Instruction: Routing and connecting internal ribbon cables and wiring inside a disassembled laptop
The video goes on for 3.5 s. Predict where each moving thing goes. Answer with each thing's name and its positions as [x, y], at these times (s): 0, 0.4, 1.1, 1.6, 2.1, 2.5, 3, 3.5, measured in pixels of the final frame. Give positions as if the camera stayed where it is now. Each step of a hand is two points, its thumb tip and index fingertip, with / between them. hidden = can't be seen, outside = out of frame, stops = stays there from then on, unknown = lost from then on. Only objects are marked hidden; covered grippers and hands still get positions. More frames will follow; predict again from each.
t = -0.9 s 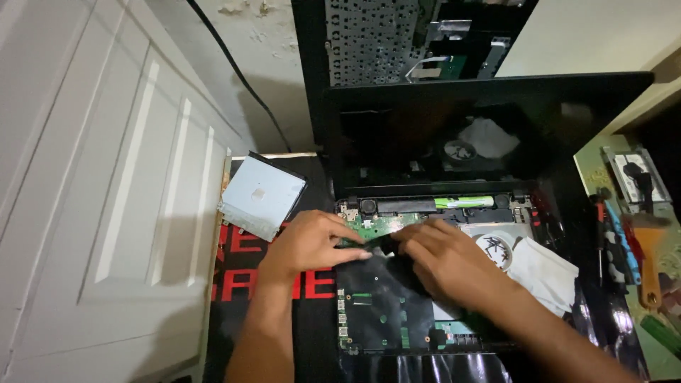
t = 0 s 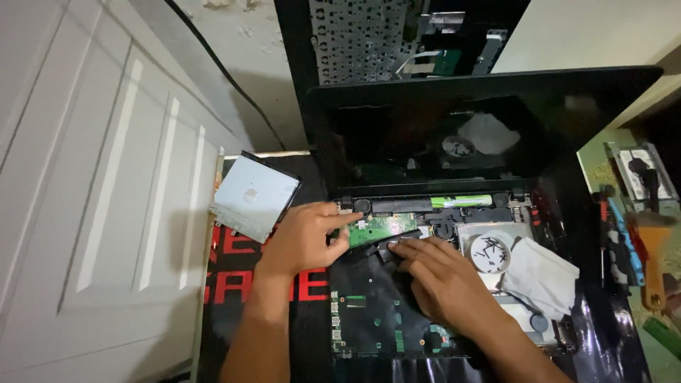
left hand: [346, 231]/[362, 212] [353, 233]/[363, 223] [361, 236]/[356, 239] [361, 238]/[352, 243] [338, 220]/[324, 233] [353, 230]/[326, 244] [309, 194]/[309, 204] [330, 206]/[314, 223]

